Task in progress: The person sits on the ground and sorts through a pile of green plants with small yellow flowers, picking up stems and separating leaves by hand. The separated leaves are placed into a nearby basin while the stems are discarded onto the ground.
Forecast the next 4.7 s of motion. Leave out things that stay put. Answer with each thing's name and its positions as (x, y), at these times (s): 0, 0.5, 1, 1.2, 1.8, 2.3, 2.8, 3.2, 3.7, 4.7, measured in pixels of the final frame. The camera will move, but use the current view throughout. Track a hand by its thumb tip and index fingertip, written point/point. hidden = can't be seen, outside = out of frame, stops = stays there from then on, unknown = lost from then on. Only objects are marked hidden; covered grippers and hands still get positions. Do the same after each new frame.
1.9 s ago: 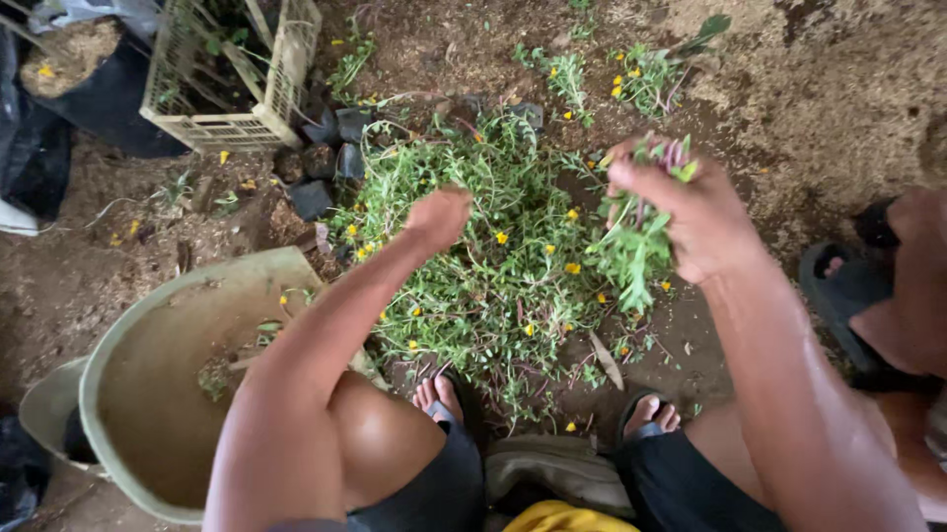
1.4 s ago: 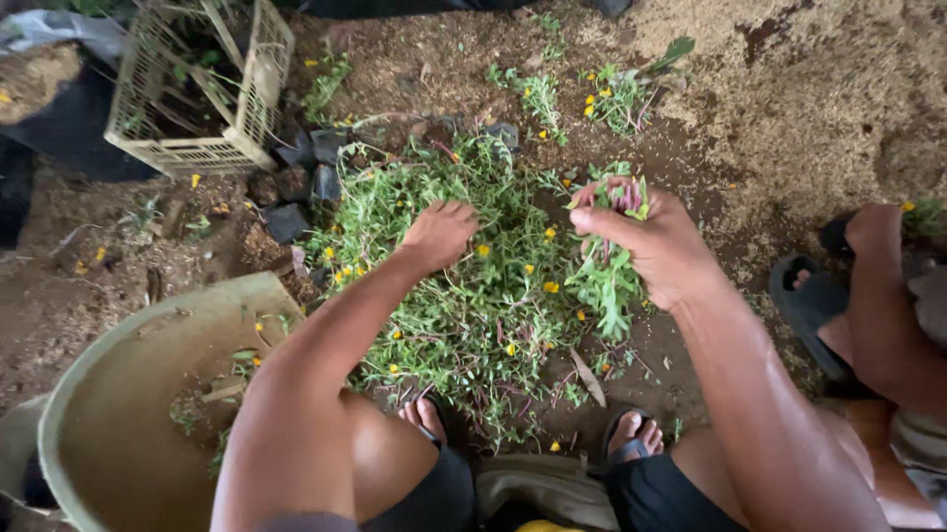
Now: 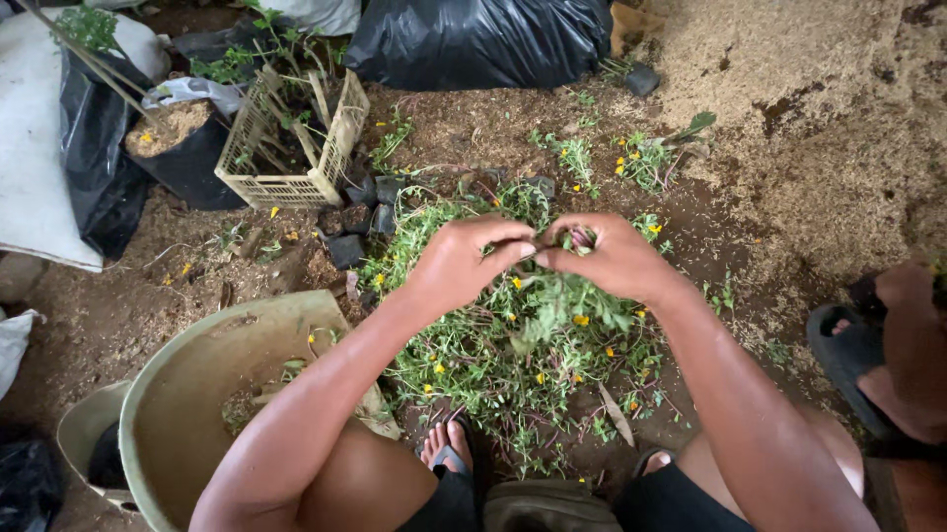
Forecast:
thick bunch of green cuttings with purple stems: (570, 288) (655, 235) (577, 283) (567, 278) (590, 268) (574, 273) (565, 259) (591, 262) (561, 284) (534, 301)
long curved purple stem with leafy branches: (511, 259) (495, 193) (486, 178) (475, 180) (508, 218) (503, 225) (510, 234) (502, 258) (503, 268) (455, 244)
left hand: (524, 248)/(533, 231) (417, 169)/(426, 160) (401, 154)/(409, 145) (394, 154)/(402, 143) (439, 187)/(443, 179) (456, 190)/(463, 184) (484, 213)/(490, 205) (480, 218)/(491, 216) (513, 239)/(518, 235) (423, 161)/(434, 163)
right hand: (542, 260)/(543, 252) (620, 199)/(620, 184) (552, 242)/(546, 234) (550, 236)/(541, 231) (586, 222)/(583, 226) (542, 241)/(536, 228) (562, 221)/(562, 223) (571, 222)/(565, 223) (530, 250)/(529, 243) (501, 282)/(497, 267)

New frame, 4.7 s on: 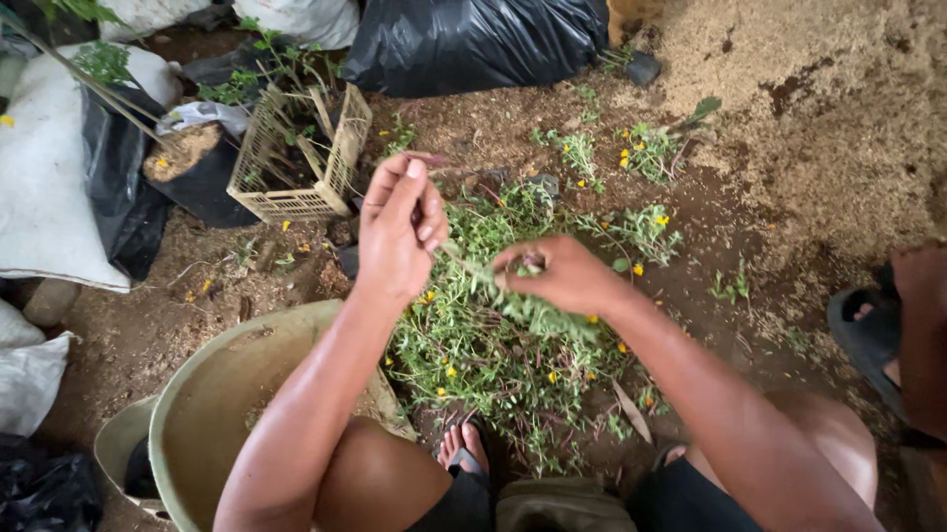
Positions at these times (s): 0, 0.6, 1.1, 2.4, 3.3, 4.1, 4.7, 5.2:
thick bunch of green cuttings with purple stems: (536, 300) (527, 312) (567, 265) (568, 264) (557, 258) (549, 241) (540, 240) (541, 252)
long curved purple stem with leafy branches: (451, 248) (454, 246) (461, 233) (485, 233) hidden hidden hidden hidden
left hand: (413, 168)/(424, 170) (433, 176)/(444, 170) (446, 181)/(456, 174) (487, 211)/(486, 196) (542, 239)/(532, 217) (551, 287)/(556, 251) (539, 264)/(545, 236) (551, 284)/(533, 213)
right hand: (501, 282)/(497, 269) (495, 289)/(499, 288) (559, 226)/(554, 229) (552, 217)/(550, 215) (551, 210)/(547, 214) (514, 247)/(539, 211) (513, 270)/(522, 216) (536, 238)/(531, 223)

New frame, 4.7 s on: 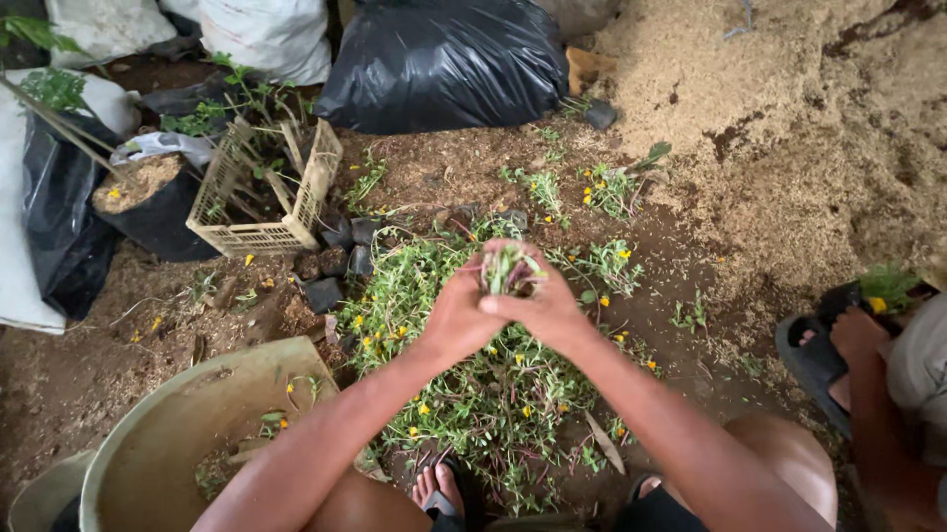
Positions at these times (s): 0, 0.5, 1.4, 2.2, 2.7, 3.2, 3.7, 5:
thick bunch of green cuttings with purple stems: (511, 275) (512, 287) outside outside outside hidden hidden hidden
left hand: (513, 300)/(517, 273) (525, 320)/(506, 251) (467, 346)/(464, 319) unknown
right hand: (487, 307)/(495, 253) (509, 275)/(503, 261) outside outside outside (695, 336)/(697, 297) (513, 386)/(506, 382) (494, 316)/(488, 301)

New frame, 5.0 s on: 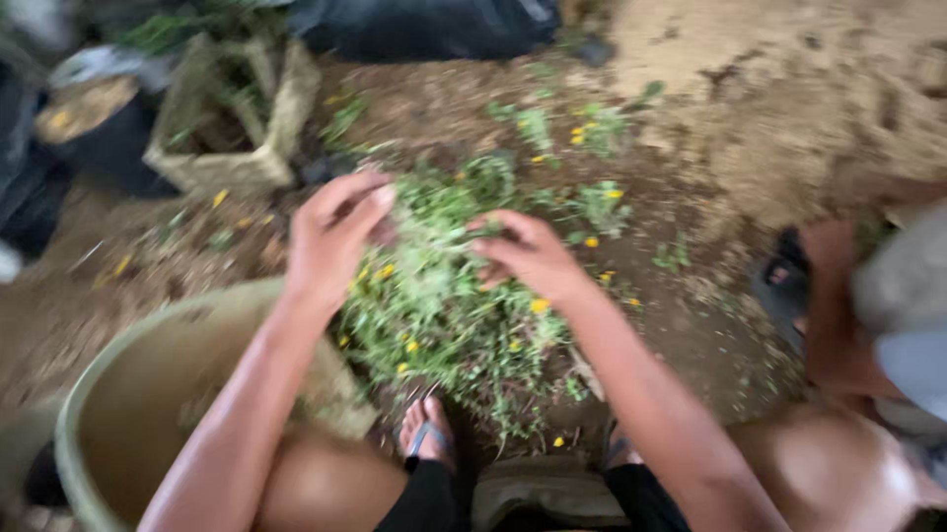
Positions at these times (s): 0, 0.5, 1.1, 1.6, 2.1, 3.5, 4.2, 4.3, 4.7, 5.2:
leafy sprig with straight pink stems: (422, 244) (427, 229) (413, 215) (420, 227) (443, 210) (423, 205) (409, 211) (410, 214) (430, 214) (395, 225)
left hand: (384, 196)/(389, 182) (382, 202)/(380, 197) (337, 168)/(351, 157) (367, 180)/(383, 168) (377, 172)/(391, 166) (367, 171)/(365, 164) (333, 157)/(337, 161) (340, 159)/(344, 163) (375, 173)/(379, 171) (335, 162)/(345, 157)
right hand: (477, 245)/(470, 231) (490, 228)/(490, 220) (528, 188)/(530, 177) (462, 250)/(453, 239) (530, 191)/(519, 195) (492, 224)/(490, 223) (466, 238)/(462, 223) (458, 245)/(453, 227) (481, 229)/(481, 223) (549, 185)/(530, 192)

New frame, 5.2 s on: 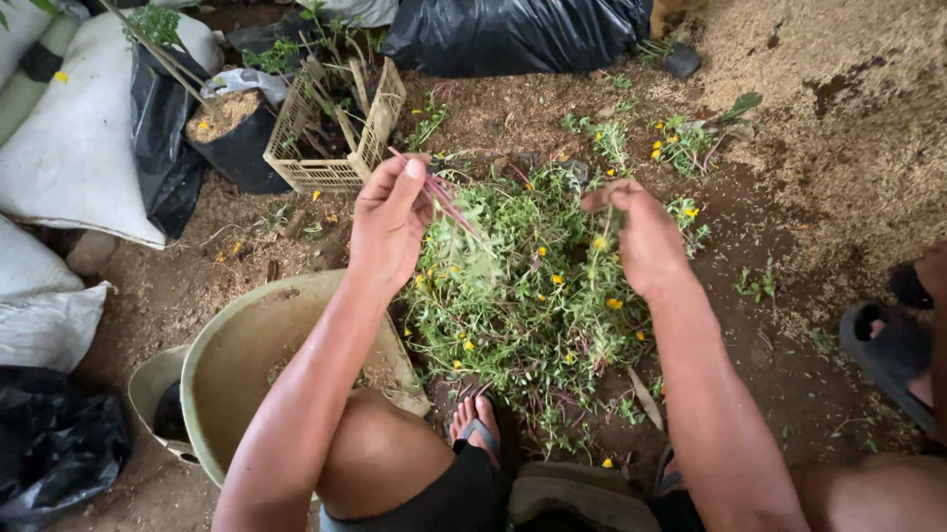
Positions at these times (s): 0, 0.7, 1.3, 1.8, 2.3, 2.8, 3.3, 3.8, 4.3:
leafy sprig with straight pink stems: (462, 229) (481, 240) (483, 237) (491, 228) (501, 242) (499, 223) (474, 247) (482, 252) (493, 246)
small bunch of green cuttings: hidden hidden hidden hidden (551, 235) (582, 233) (585, 256) (539, 279) (585, 239)
left hand: (414, 170)/(424, 166) (434, 184)/(442, 179) (451, 194)/(458, 193) (462, 197)/(465, 195) (489, 213)/(494, 211) (468, 203)/(477, 201) (446, 207)/(459, 214) (472, 223)/(481, 227) (471, 212)/(486, 215)
right hand: (618, 199)/(597, 205) (526, 273)/(532, 273) (542, 244)/(530, 235) (551, 237)/(544, 243) (526, 238)/(529, 231) (569, 220)/(559, 223) (557, 224)/(567, 219) (525, 257)/(516, 256) (583, 203)/(575, 211)

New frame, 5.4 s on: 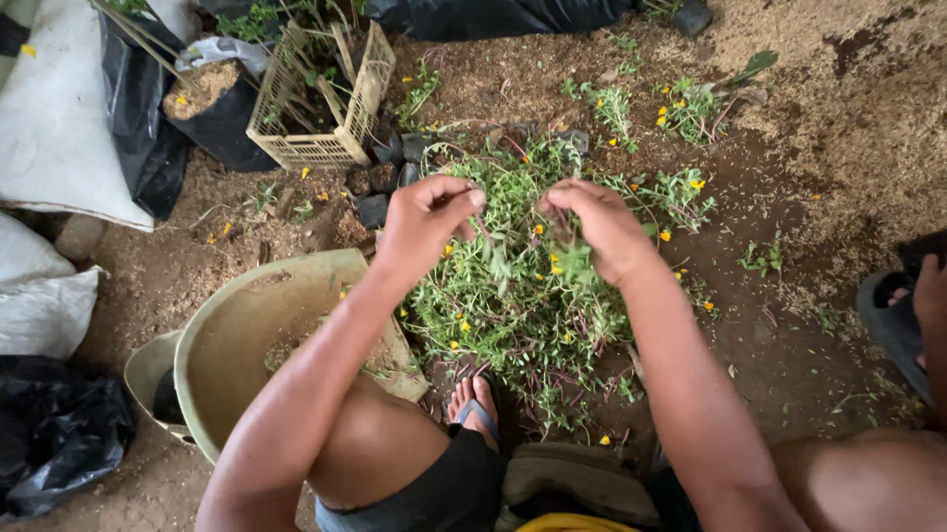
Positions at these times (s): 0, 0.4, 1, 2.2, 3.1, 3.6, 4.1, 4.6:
small bunch of green cuttings: (571, 248) (524, 273) (560, 261) (524, 296) (530, 284) (572, 267) (615, 330) (622, 294)
left hand: (481, 199)/(481, 198) (490, 203)/(492, 203) (527, 257)/(525, 250) (500, 301)/(503, 291) (505, 239)/(504, 237) (531, 257)/(529, 252) (525, 275)/(523, 266) (570, 289)/(577, 274)
right hand: (551, 194)/(542, 205) (514, 224)/(506, 233) (542, 217)/(543, 224) (511, 297)/(507, 282) (509, 258)/(503, 255) (565, 229)/(558, 231) (583, 304)/(600, 311) (600, 267)/(601, 264)

